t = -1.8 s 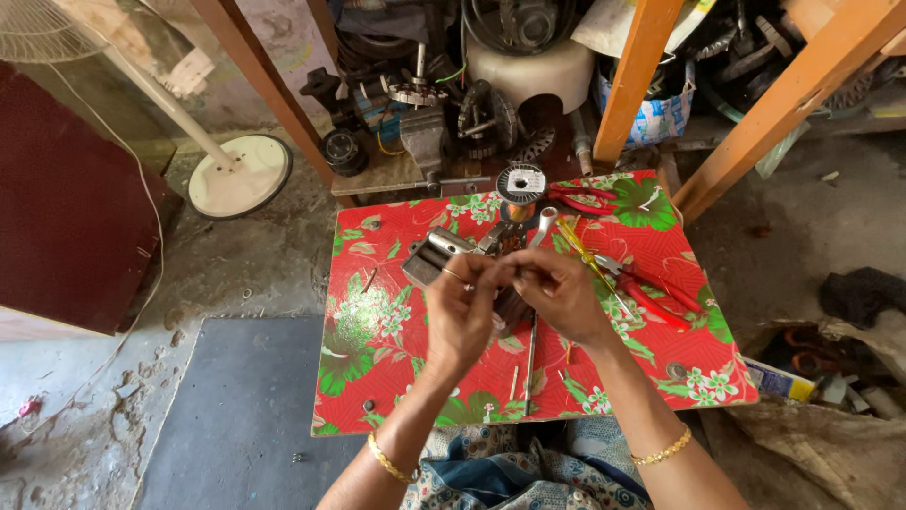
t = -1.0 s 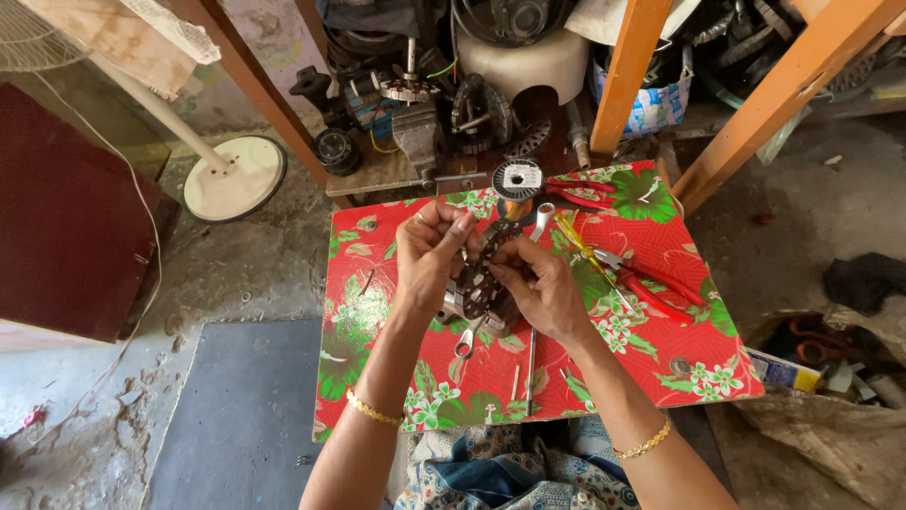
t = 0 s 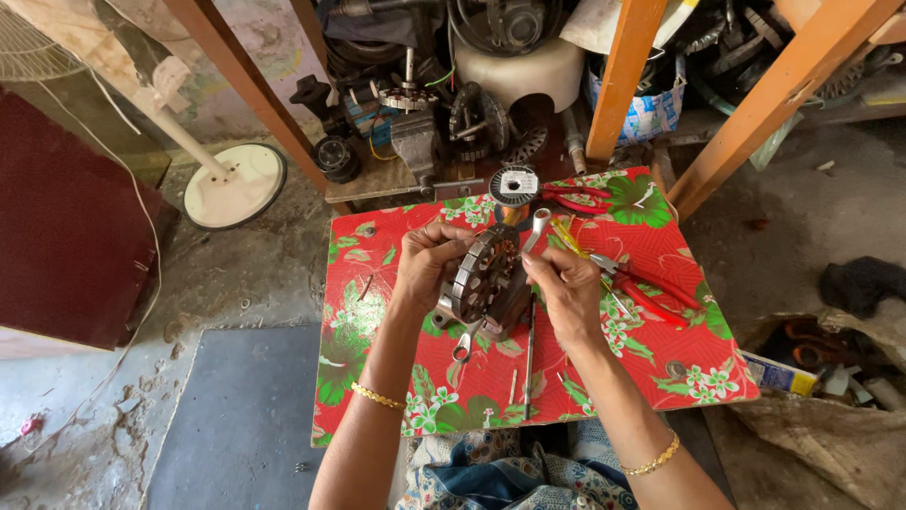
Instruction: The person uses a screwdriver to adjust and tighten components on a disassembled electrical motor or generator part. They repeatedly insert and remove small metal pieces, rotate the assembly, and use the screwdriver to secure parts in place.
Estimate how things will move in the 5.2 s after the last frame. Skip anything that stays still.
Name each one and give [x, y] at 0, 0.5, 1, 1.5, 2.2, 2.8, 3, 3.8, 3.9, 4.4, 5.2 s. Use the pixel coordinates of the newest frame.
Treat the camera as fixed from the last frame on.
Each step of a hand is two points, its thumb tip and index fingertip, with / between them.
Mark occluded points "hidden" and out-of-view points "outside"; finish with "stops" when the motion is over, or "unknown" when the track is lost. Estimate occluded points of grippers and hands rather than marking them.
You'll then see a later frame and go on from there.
yellow-handled screwdriver: [578, 251] [578, 251] [578, 251] [578, 251] [578, 251] [578, 251] [578, 251] [578, 251] [578, 251] [578, 251] [541, 280]
thin copper wire strand: [515, 254] [537, 263] [537, 261] [532, 267] [481, 260] [479, 254] [475, 250] [533, 284] [538, 287] [522, 302] hidden
left hand: [467, 240]/[468, 238] [466, 242]/[466, 226] [470, 255]/[463, 235] [517, 310]/[520, 296] [475, 248]/[475, 257] [461, 221]/[461, 233] [453, 219]/[456, 233] [474, 225]/[475, 228] [473, 219]/[470, 222] [496, 266]/[498, 219] [485, 255]/[488, 224]
right hand: [528, 258]/[533, 283] [560, 265]/[573, 289] [556, 259]/[558, 283] [552, 252]/[549, 270] [487, 284]/[483, 267] [493, 273]/[499, 269] [497, 273]/[496, 267] [560, 292]/[564, 305] [560, 294]/[562, 306] [528, 311]/[534, 306] [573, 267]/[588, 260]

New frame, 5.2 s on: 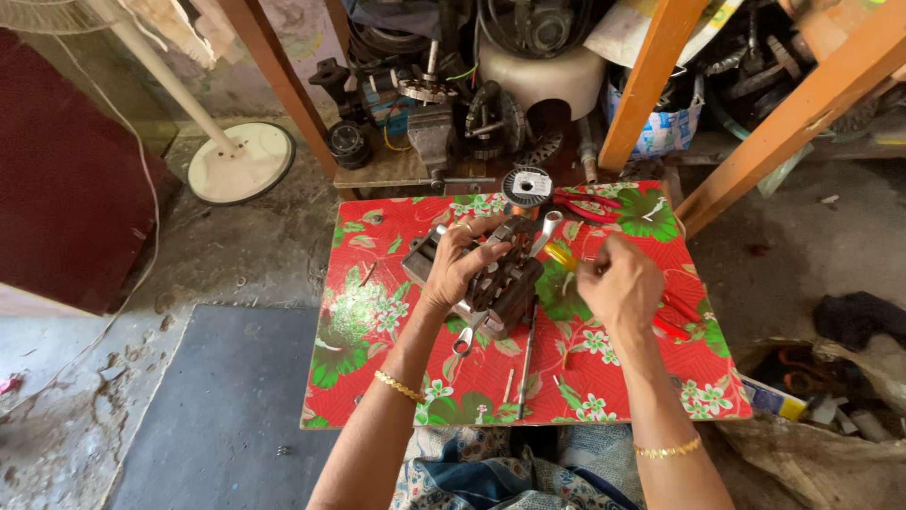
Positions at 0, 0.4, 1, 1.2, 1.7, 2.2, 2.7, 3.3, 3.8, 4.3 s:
yellow-handled screwdriver: [580, 266] [597, 303] [620, 262] [655, 258] [612, 258] [611, 257] [563, 290] [602, 309] [615, 303] [609, 307]
right hand: [582, 271]/[597, 265] [581, 296]/[589, 285] [625, 269]/[621, 251] [662, 260]/[656, 249] [638, 262]/[620, 241] [632, 265]/[616, 246] [511, 283]/[517, 267] [548, 283]/[565, 285] [558, 284]/[572, 285] [559, 281]/[572, 285]

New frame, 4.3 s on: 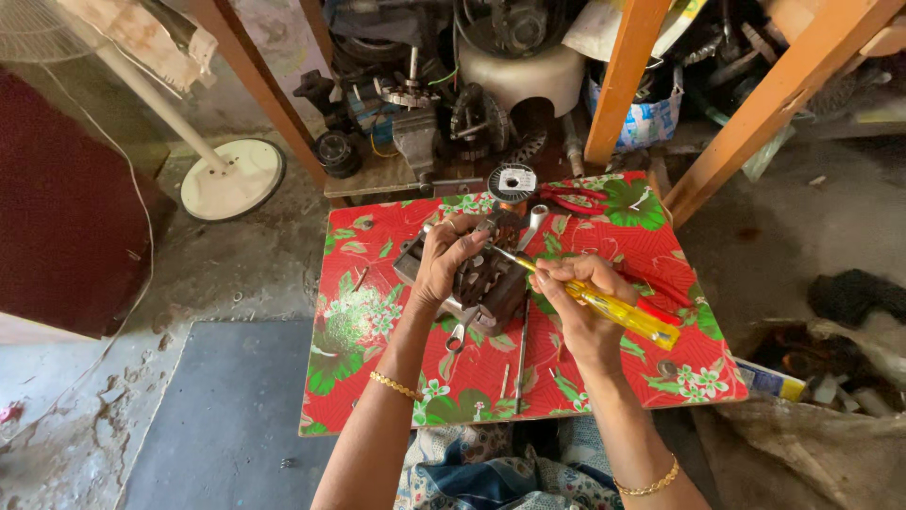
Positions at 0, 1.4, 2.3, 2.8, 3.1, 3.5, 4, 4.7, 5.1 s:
yellow-handled screwdriver: [583, 293] [602, 281] [579, 298] [596, 288] [596, 303] [590, 293] [588, 276] [610, 280] [594, 282]
right hand: [545, 276]/[558, 279] [567, 268]/[580, 268] [538, 278]/[553, 280] [557, 268]/[568, 270] [562, 285]/[574, 286] [551, 272]/[565, 275] [546, 255]/[556, 262] [580, 260]/[590, 261] [558, 262]/[569, 267]

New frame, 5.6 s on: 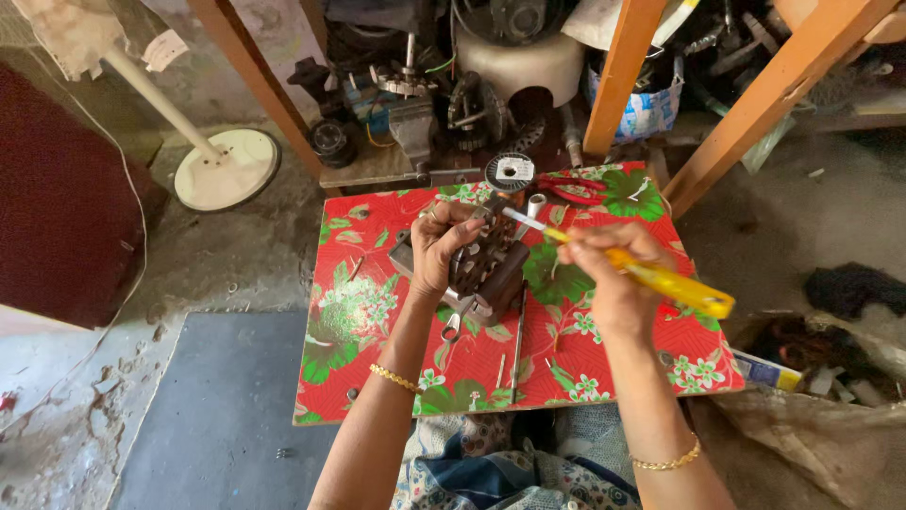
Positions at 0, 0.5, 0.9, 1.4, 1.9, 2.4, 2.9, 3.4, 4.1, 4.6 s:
yellow-handled screwdriver: [617, 259] [602, 224] [573, 255] [567, 260] [559, 267] [547, 278] stops
thin copper wire strand: hidden hidden hidden [496, 236] [522, 278] [492, 241] [490, 220] [490, 229] [523, 238] [512, 249]
left hand: [475, 224]/[476, 223] [474, 228]/[476, 224] [475, 230]/[476, 226] [477, 230]/[480, 225] [510, 291]/[521, 250] [492, 254]/[495, 252] [490, 189]/[487, 195] [472, 191]/[473, 199] [476, 213]/[475, 209] [475, 211]/[475, 210]
right hand: [584, 246]/[594, 245] [585, 243]/[603, 230] [581, 270]/[582, 262] [506, 242]/[510, 243] [528, 289]/[526, 284] [507, 249]/[497, 243] [500, 245]/[496, 239] [504, 247]/[498, 247] [553, 250]/[541, 262] [525, 247]/[513, 260]

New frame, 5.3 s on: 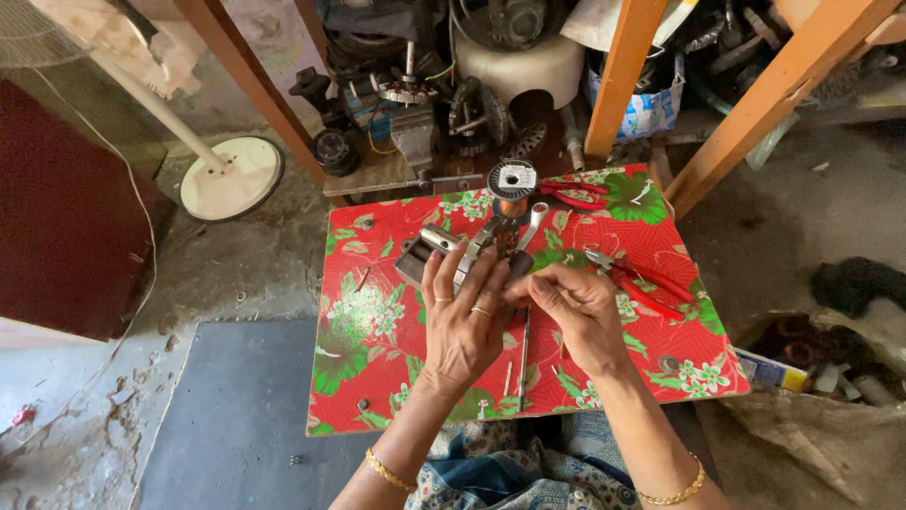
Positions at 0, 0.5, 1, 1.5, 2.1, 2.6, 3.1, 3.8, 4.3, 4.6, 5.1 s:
thin copper wire strand: [507, 290] [517, 256] [487, 245] [476, 245] [510, 232] [492, 226] [517, 246] [517, 293] [511, 275] [494, 256] [481, 243]
left hand: [507, 298]/[505, 260] [494, 288]/[495, 282] [478, 233]/[474, 234] [460, 219]/[454, 225] [472, 224]/[470, 226] [467, 224]/[465, 225] [471, 229]/[467, 228] [481, 270]/[480, 236] [495, 277]/[496, 272] [490, 259]/[487, 256] [462, 214]/[462, 224]
right hand: [536, 283]/[522, 292] [543, 253]/[532, 251] [502, 259]/[492, 258] [501, 258]/[491, 257] [523, 235]/[514, 238] [508, 229]/[505, 231] [532, 256]/[525, 250] [544, 296]/[526, 297] [526, 286]/[522, 286] [500, 275]/[494, 259] [501, 267]/[494, 254]

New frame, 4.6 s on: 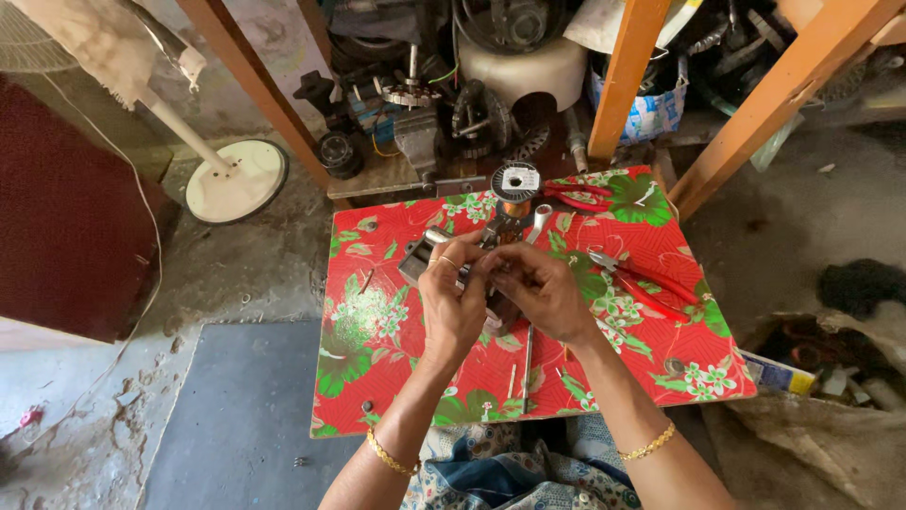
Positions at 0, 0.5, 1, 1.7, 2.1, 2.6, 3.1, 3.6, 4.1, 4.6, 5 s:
thin copper wire strand: [493, 256] [480, 244] [482, 245] [510, 234] [519, 256] [516, 260] [504, 252] [486, 243] [482, 239] [484, 236] [511, 250]
left hand: [488, 259]/[486, 257] [460, 215]/[461, 225] [458, 213]/[453, 222] [471, 234]/[474, 228] [460, 225]/[463, 218] [508, 286]/[506, 257] [491, 261]/[492, 259] [474, 213]/[473, 224] [462, 203]/[461, 216] [470, 196]/[468, 210] [465, 210]/[465, 220]
right hand: [498, 276]/[493, 260] [499, 268]/[493, 255] [504, 268]/[498, 256] [570, 243]/[557, 251] [541, 254]/[536, 261] [550, 254]/[539, 258] [530, 249]/[515, 251] [511, 253]/[499, 256] [512, 255]/[500, 254] [516, 255]/[504, 256] [527, 252]/[518, 256]

